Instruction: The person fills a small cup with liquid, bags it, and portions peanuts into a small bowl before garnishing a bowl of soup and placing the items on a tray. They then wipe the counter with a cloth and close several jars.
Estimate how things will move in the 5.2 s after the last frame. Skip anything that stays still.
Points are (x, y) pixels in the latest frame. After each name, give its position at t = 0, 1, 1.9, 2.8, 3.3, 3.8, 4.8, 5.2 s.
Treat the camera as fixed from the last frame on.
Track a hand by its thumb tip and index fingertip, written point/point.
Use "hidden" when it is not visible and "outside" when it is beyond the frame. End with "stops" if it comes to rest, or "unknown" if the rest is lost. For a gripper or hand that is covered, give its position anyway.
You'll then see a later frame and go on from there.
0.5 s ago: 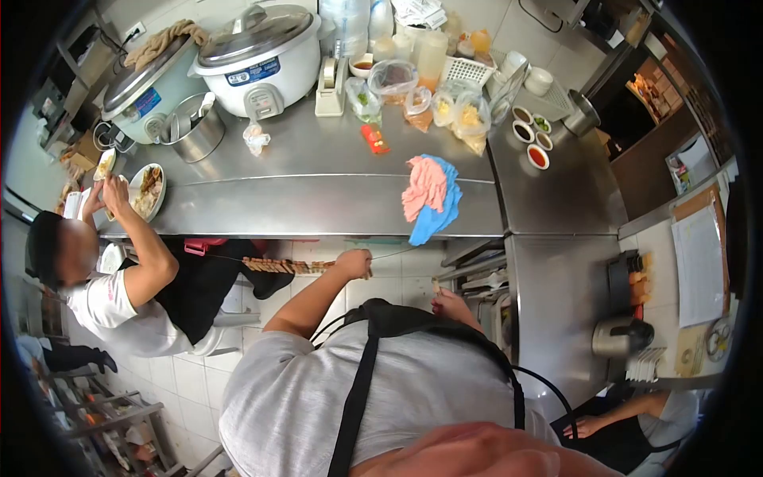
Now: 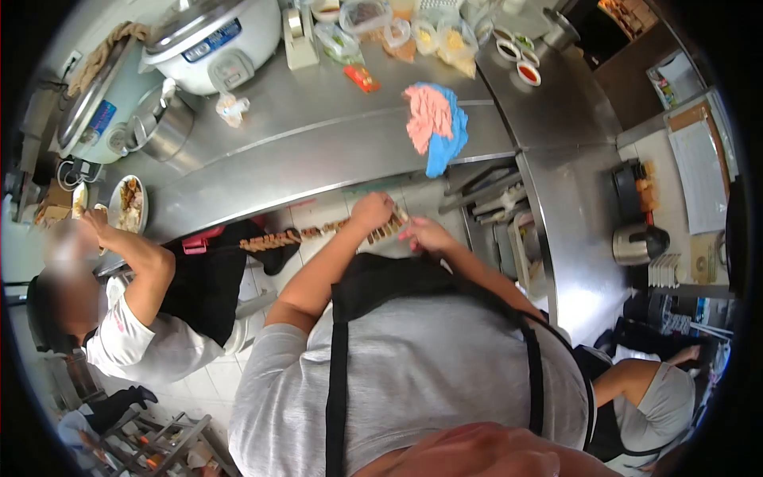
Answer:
pink and blue cleaning cloths: (436, 124) (420, 123) (564, 141) (571, 72) (600, 141) (536, 128) (226, 150) (209, 163)
left hand: (390, 202)/(389, 205) (379, 91)/(357, 94) (370, 75)/(346, 72) (365, 77)/(345, 76) (365, 75)/(348, 72) (361, 69)/(339, 71) (178, 200)/(173, 200) (178, 201)/(175, 200)
right hand: (408, 231)/(400, 223) (398, 125)/(394, 108) (560, 138)/(568, 121) (563, 68)/(564, 63) (596, 126)/(602, 125) (585, 136)/(583, 135) (209, 160)/(195, 152) (200, 182)/(185, 175)

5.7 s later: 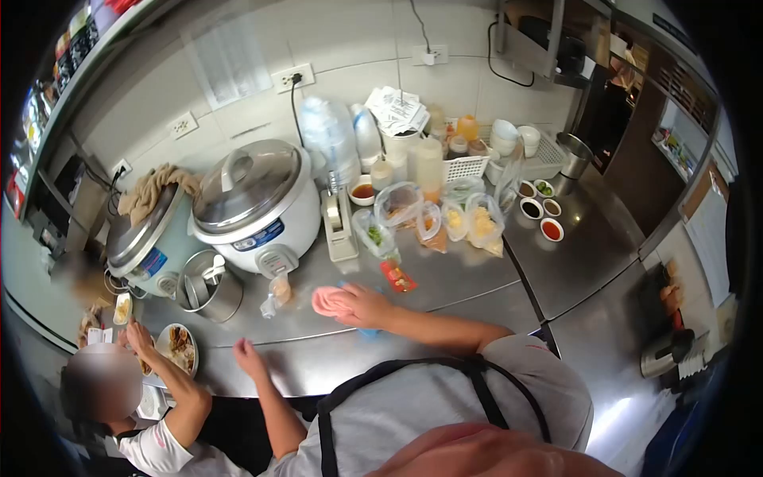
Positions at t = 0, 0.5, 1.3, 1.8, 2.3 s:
left hand: (247, 345)/(245, 343) (330, 322)/(323, 321) (332, 330)/(322, 327) (331, 355)/(322, 349) (334, 353)/(326, 348)
right hand: (338, 324)/(333, 311) (443, 359)/(428, 361) (461, 360)/(442, 360) (401, 282)/(412, 275) (414, 285)/(419, 276)

